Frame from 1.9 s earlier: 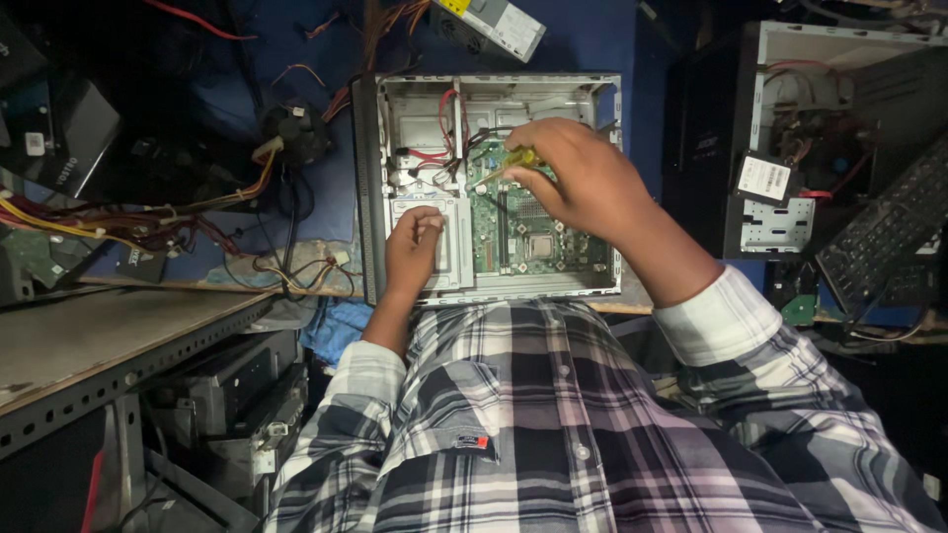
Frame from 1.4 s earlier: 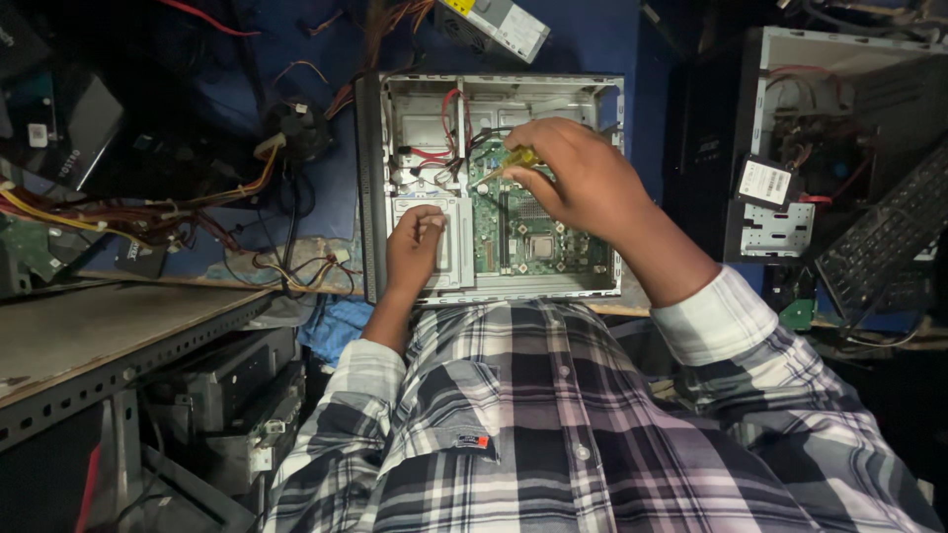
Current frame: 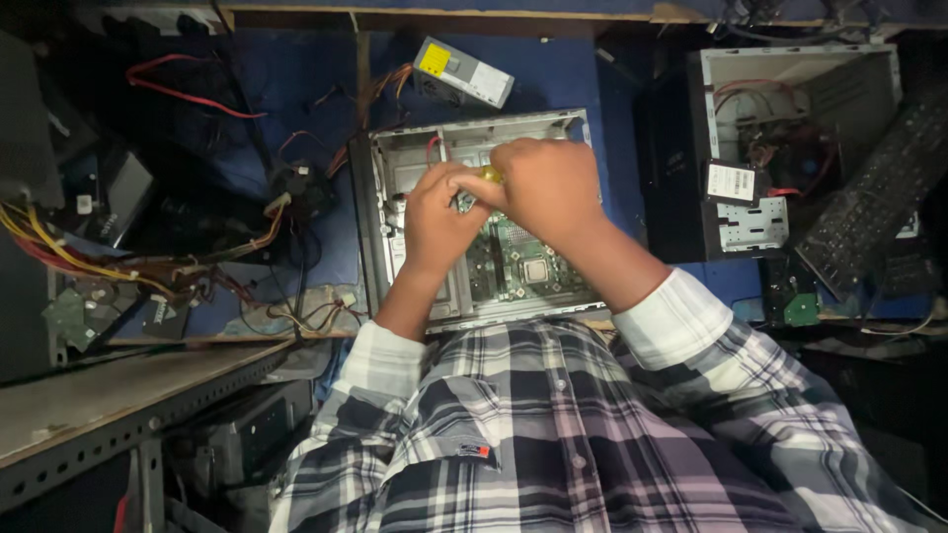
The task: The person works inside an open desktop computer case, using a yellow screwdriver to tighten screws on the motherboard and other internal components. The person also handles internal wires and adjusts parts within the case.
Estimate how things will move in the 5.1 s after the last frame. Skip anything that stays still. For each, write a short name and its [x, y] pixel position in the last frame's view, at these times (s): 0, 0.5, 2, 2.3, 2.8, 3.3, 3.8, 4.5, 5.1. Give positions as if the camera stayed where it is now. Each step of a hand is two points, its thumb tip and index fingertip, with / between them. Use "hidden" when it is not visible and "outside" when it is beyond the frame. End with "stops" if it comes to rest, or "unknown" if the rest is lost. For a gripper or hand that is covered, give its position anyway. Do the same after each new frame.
yellow screwdriver: [489, 175] [490, 168] [476, 177] [486, 169] [483, 169] [479, 165] [473, 172] [470, 170] [614, 267]
left hand: [493, 195]/[481, 176] [481, 198]/[483, 172] [483, 184]/[471, 150] [489, 191]/[483, 167] [490, 192]/[490, 149] [475, 190]/[484, 177] [479, 186]/[474, 172] [477, 192]/[475, 159] [528, 265]/[536, 251]
right hand: [457, 187]/[505, 179] [465, 179]/[499, 169] [470, 189]/[474, 161] [465, 174]/[498, 167] [479, 181]/[482, 156] [458, 174]/[491, 159] [474, 183]/[471, 154] [472, 178]/[472, 155] [697, 277]/[700, 261]

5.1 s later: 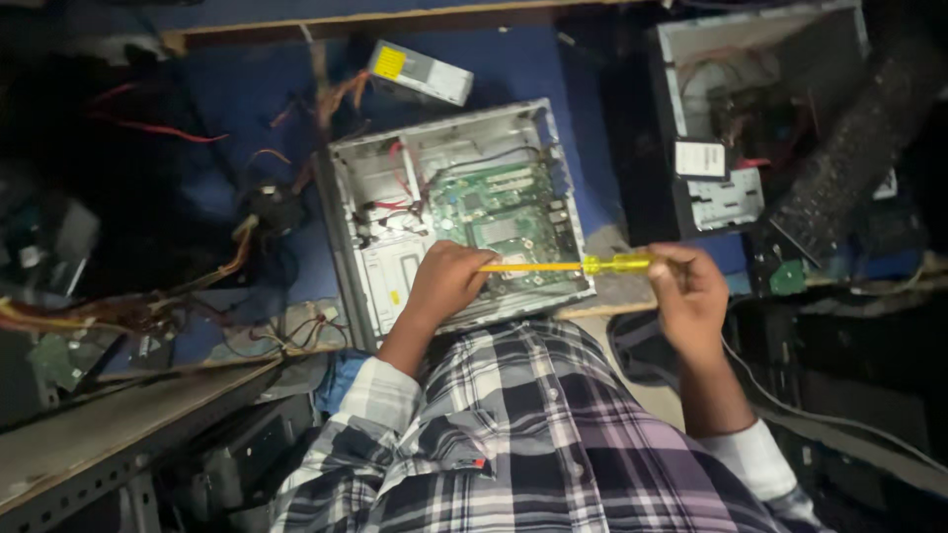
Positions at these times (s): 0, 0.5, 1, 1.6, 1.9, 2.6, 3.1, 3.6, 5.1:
yellow screwdriver: [570, 266] [634, 297] [701, 308] [699, 304] [656, 273] [548, 287] [540, 288] [522, 298] [492, 275]
small metal screw: hidden hidden hidden hidden [602, 209] [452, 238] [442, 247] [425, 266] [392, 225]
left hand: [488, 273]/[494, 259] [614, 259]/[633, 244] [615, 225]/[618, 216] [604, 213]/[603, 214] [604, 214]/[600, 203] [449, 250]/[447, 234] [435, 254]/[435, 240] [418, 270]/[420, 258] [383, 230]/[395, 222]
right hand: [650, 268]/[652, 252] [646, 336]/[649, 345] [704, 356]/[705, 378] [704, 353]/[700, 370] [673, 324]/[671, 339] [593, 324]/[605, 334] [584, 322]/[595, 327] [568, 325]/[585, 335] [540, 308]/[544, 289]

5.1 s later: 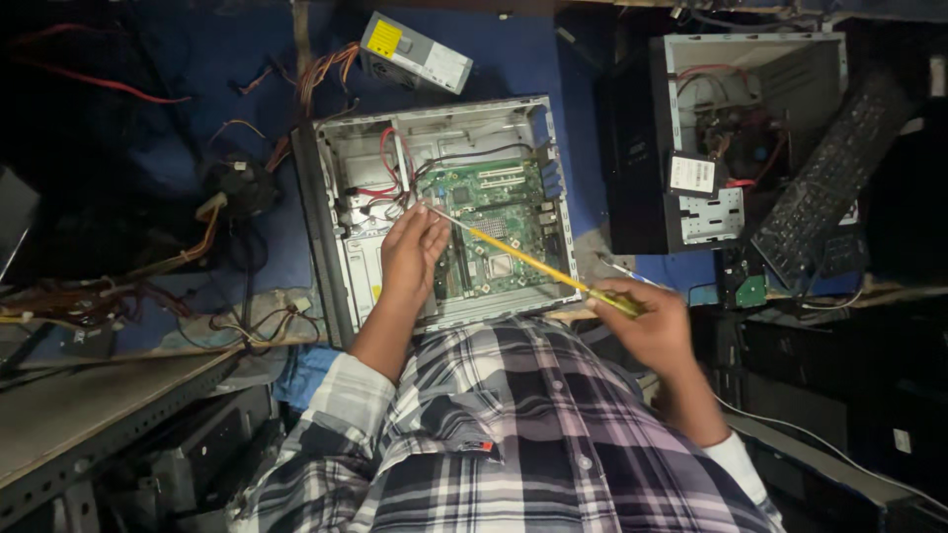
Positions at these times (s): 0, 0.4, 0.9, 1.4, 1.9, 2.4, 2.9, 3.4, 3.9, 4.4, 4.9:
yellow screwdriver: [542, 268] [580, 217] [545, 177] [537, 174] [533, 178] [514, 171] [495, 154] [501, 130] [487, 138] [489, 138] [497, 140]
left hand: [420, 211]/[429, 203] [414, 226]/[421, 221] [416, 239]/[409, 225] [416, 239]/[410, 226] [414, 241]/[408, 227] [411, 240]/[406, 226] [435, 198]/[426, 179] [501, 136]/[499, 122] [502, 136]/[489, 121] [507, 132]/[493, 113] [500, 150]/[506, 108]
right hand: [594, 304]/[597, 285] [631, 249]/[634, 233] [587, 187]/[583, 181] [580, 182]/[574, 176] [571, 190]/[568, 178] [544, 180]/[530, 158] [493, 143]/[535, 133] [493, 121]/[515, 104] [480, 117]/[531, 124] [482, 115]/[519, 116] [491, 123]/[522, 119]

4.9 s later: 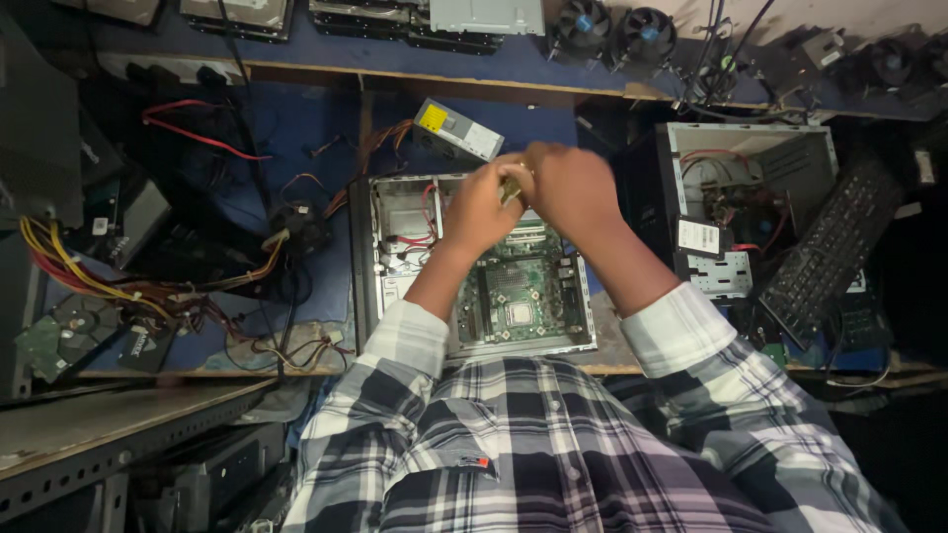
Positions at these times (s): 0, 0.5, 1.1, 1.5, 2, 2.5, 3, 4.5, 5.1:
yellow screwdriver: [511, 187] [515, 182] [516, 188] [513, 186] [498, 190] [496, 187] [536, 192] [699, 387] [688, 354]
left hand: [514, 196]/[521, 162] [519, 191]/[528, 148] [527, 199]/[519, 148] [509, 200]/[503, 131] [505, 190]/[504, 181] [500, 195]/[507, 183] [526, 220]/[524, 185] [619, 289]/[614, 280] [623, 274]/[624, 263]
right hand: [506, 170]/[533, 170] [519, 171]/[535, 164] [505, 172]/[538, 175] [521, 193]/[511, 177] [504, 182]/[510, 177] [501, 179]/[510, 175] [533, 188]/[541, 172] [698, 434]/[704, 462] [695, 406]/[694, 425]

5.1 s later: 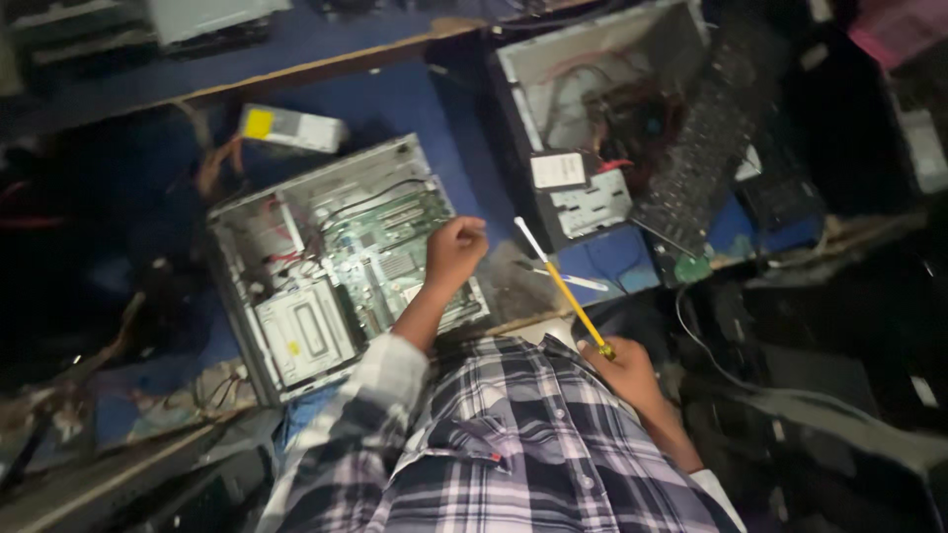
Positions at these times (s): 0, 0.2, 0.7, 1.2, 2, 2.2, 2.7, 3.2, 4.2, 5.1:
yellow screwdriver: [569, 296] [519, 296] [457, 310] [454, 312] [425, 320] [413, 320] [398, 317] [384, 309] [341, 294] [346, 233]
small metal screw: hidden [423, 255] [347, 279] [340, 284] [318, 299] [305, 299] [299, 292] [277, 279] [222, 282] hidden
left hand: [482, 238]/[482, 225] [419, 263]/[420, 251] [339, 292]/[341, 280] [336, 295]/[340, 282] [312, 305]/[317, 293] [301, 305]/[307, 293] [290, 297]/[300, 287] [273, 289]/[285, 278] [307, 267]/[320, 259] [332, 298]/[343, 291]
right hand: [583, 348]/[591, 364] [550, 341]/[559, 345] [500, 343]/[519, 338] [498, 340]/[515, 335] [483, 348]/[497, 351] [469, 344]/[479, 352] [451, 342]/[456, 347] [441, 329]/[446, 307] [388, 313]/[392, 289] [370, 241]/[364, 214]

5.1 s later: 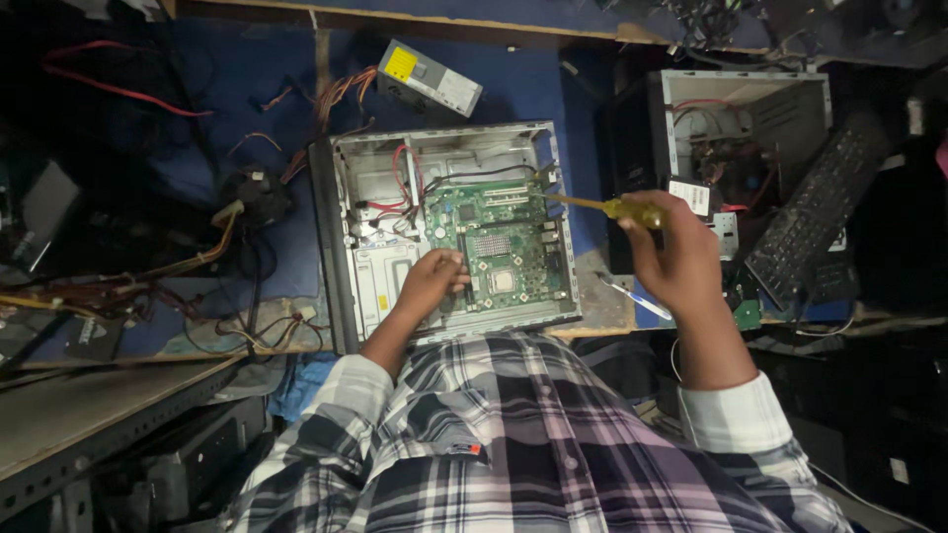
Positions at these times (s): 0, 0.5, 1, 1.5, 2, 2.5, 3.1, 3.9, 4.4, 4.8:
yellow screwdriver: [604, 206] [592, 203] [592, 203] [591, 202] [592, 202] [591, 201] [586, 180] [601, 168] [607, 169] [618, 161]
left hand: [455, 262]/[461, 258] [454, 261]/[460, 259] [453, 259]/[458, 258] [453, 259]/[459, 257] [451, 258]/[458, 257] [451, 257]/[457, 256] [448, 258]/[456, 253] [495, 234]/[495, 225] [610, 175]/[612, 156] [614, 182]/[613, 129]
right hand: [625, 220]/[639, 194] [603, 214]/[609, 189] [600, 213]/[608, 189] [601, 212]/[610, 188] [601, 212]/[609, 189] [603, 211]/[612, 188] [589, 159]/[593, 149] [594, 140]/[640, 160] [618, 143]/[643, 158] [648, 165]/[646, 139]

